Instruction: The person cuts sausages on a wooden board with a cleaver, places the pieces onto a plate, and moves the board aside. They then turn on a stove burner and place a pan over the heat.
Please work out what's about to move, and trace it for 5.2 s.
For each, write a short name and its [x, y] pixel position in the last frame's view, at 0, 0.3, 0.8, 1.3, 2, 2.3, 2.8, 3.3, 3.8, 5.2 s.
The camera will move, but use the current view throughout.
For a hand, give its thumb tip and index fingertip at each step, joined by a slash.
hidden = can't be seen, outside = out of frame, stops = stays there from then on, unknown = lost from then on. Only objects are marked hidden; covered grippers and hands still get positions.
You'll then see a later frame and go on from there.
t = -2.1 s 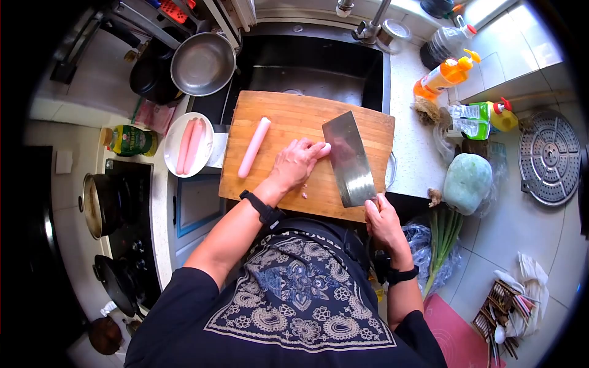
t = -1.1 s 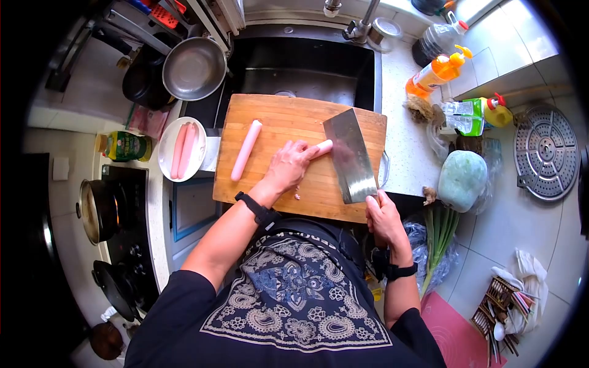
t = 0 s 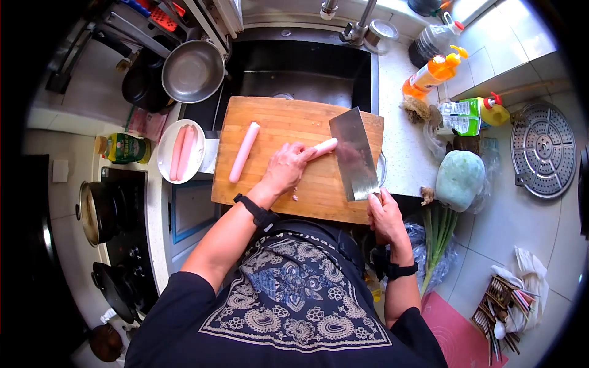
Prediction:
steel cleaver with wooden handle: [355, 159] [374, 153] [366, 162] [323, 159] [305, 164] [308, 162] [312, 163] [328, 150] [323, 160] [352, 144]
pink sausage: [311, 153] [314, 152] [305, 139] [288, 145] [309, 130] [312, 128] [285, 148] [293, 141] [291, 143] [306, 136]
left hand: [304, 162]/[314, 150] [304, 162]/[314, 151] [285, 156]/[284, 141] [279, 154]/[275, 144] [279, 152]/[275, 150] [279, 152]/[276, 149] [283, 153]/[278, 147] [285, 152]/[281, 146] [287, 149]/[288, 142] [298, 147]/[302, 137]
right hand: [370, 195]/[371, 201] [385, 190]/[383, 199] [376, 202]/[375, 208] [347, 199]/[348, 205] [328, 197]/[334, 205] [334, 195]/[337, 203] [334, 198]/[339, 205] [349, 188]/[351, 196] [343, 194]/[349, 203] [369, 182]/[369, 191]

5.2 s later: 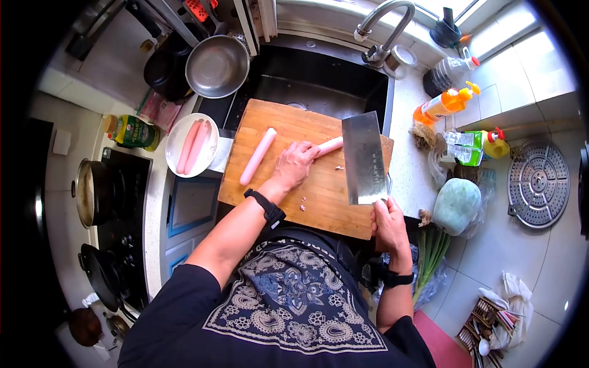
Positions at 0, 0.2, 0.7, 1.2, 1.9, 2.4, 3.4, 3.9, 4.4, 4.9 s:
steel cleaver with wooden handle: [365, 163] [355, 170] [355, 169] [360, 169] [380, 178] [379, 181] [371, 182] [365, 179] [325, 179] [302, 181]
pink sausage: [322, 149] [319, 151] [318, 151] [319, 150] [320, 147] [309, 165] [196, 148] stops
pink sausage: [258, 156] [258, 156] [258, 156] [258, 156] [258, 156] [258, 156] [258, 153] [303, 154] [289, 163] [305, 153]
left hand: [312, 159]/[318, 150] [312, 159]/[317, 150] [312, 158]/[318, 150] [311, 158]/[317, 151] [321, 158]/[322, 140] [307, 162]/[313, 164] [254, 174]/[244, 150] [291, 169]/[293, 152] [273, 177]/[270, 169] [275, 173]/[273, 169]
right hand: [377, 200]/[376, 209] [368, 206]/[369, 213] [370, 204]/[370, 211] [370, 205]/[370, 210] [388, 213]/[386, 220] [386, 216]/[383, 222] [377, 217]/[374, 222] [372, 219]/[370, 224] [344, 220]/[344, 224] [323, 217]/[328, 222]

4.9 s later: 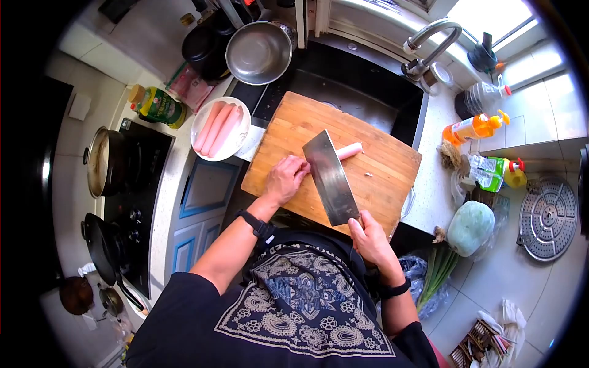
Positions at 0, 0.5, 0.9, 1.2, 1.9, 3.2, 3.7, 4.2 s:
steel cleaver with wooden handle: [333, 182] [335, 181] [340, 180] [341, 180] [348, 177] [374, 172] [368, 177] [376, 172]
pink sausage: [340, 155] [343, 153] [315, 163] [352, 150] [358, 147] [334, 160] [340, 156] [342, 155]
left hand: [306, 170]/[305, 165] [306, 171]/[305, 166] [307, 171]/[306, 162] [314, 169]/[314, 162] [324, 163]/[323, 158] [322, 167]/[323, 159] [345, 158]/[338, 154] [336, 159]/[335, 152]
right hand: [349, 221]/[353, 226] [353, 220]/[354, 226] [356, 218]/[359, 224] [358, 217]/[360, 224] [361, 215]/[362, 220] [385, 205]/[384, 214] [378, 208]/[378, 217] [384, 201]/[384, 210]

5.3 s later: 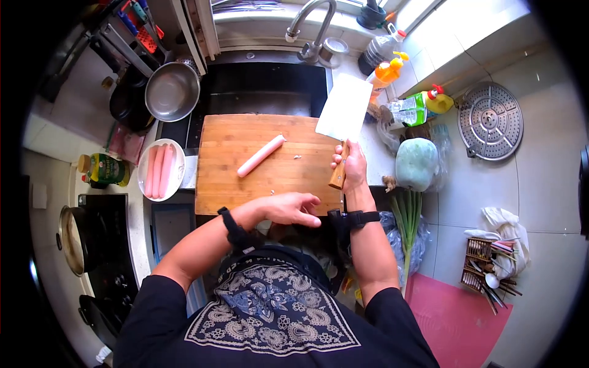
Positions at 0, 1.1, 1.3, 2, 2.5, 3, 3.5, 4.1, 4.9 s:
steel cleaver with wooden handle: [344, 114] [269, 99] [288, 104] [313, 150] [314, 165] [274, 152] [265, 152] [257, 157] [251, 161]
pink sausage: [260, 155] [260, 155] [260, 155] [259, 156] [250, 142] [242, 146] [239, 150] [257, 134] [255, 138]
left hand: [317, 224]/[320, 203] [319, 226]/[321, 219] [283, 189]/[289, 185] [251, 168]/[243, 152] [237, 161]/[232, 152] [230, 162]/[225, 156] stops
right hand: [350, 139]/[345, 143] [287, 139]/[290, 135] [297, 139]/[297, 143] [323, 179]/[326, 189] [326, 196]/[327, 203] [299, 179]/[302, 186] [289, 174]/[294, 181] [280, 177]/[285, 184] [276, 182]/[284, 187]

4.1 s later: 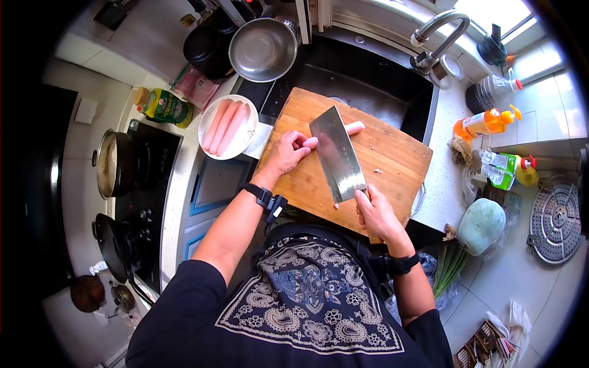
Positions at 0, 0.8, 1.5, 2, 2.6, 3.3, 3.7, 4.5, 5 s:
steel cleaver with wooden handle: [340, 159] [332, 161] [351, 159] [366, 153] [365, 159] [375, 161] [386, 155] [433, 184] [439, 186]
pink sausage: [346, 130] [341, 133] [323, 140] [331, 137] [336, 138] [346, 135] [347, 134] [343, 134] [339, 137]
left hand: [309, 149]/[305, 142] [309, 150]/[304, 143] [312, 146]/[306, 139] [325, 142]/[324, 136] [334, 140]/[337, 134] [341, 139]/[350, 134] [340, 137]/[348, 133] [337, 142]/[343, 129] [338, 144]/[335, 133]
right hand: [356, 192]/[357, 199] [350, 195]/[355, 203] [365, 192]/[368, 201] [379, 190]/[380, 200] [380, 192]/[380, 201] [386, 195]/[387, 203] [395, 191]/[395, 199] [429, 211]/[435, 202] [425, 216]/[435, 209]

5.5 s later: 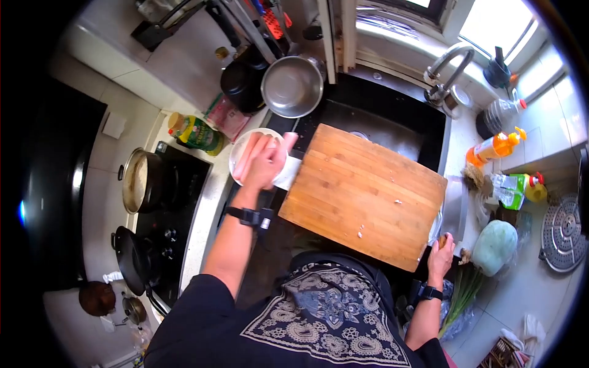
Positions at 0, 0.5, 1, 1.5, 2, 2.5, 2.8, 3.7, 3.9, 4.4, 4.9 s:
steel cleaver with wooden handle: [454, 213] [454, 212] [454, 211] [439, 217] [350, 253] [369, 238] [386, 210] [423, 165] [428, 185] [442, 196] [410, 202]
pink sausage: [281, 155] [275, 164] [271, 168] stops
left hand: [284, 158]/[280, 156] [275, 163]/[270, 150] [314, 204]/[313, 190] [311, 204]/[312, 193] [306, 200]/[309, 195] [307, 198]/[310, 193] [307, 200]/[309, 194] [308, 205]/[309, 196] [308, 206]/[309, 196] [309, 205]/[309, 196] [292, 211]/[285, 194]
right hand: [437, 242]/[448, 234] [436, 243]/[447, 234] [434, 246]/[450, 238] [431, 262]/[443, 249] [383, 286]/[382, 270] [393, 275]/[394, 261] [413, 244]/[414, 231] [438, 183]/[429, 188] [443, 211]/[432, 216] [441, 249]/[450, 231] [412, 252]/[419, 236]

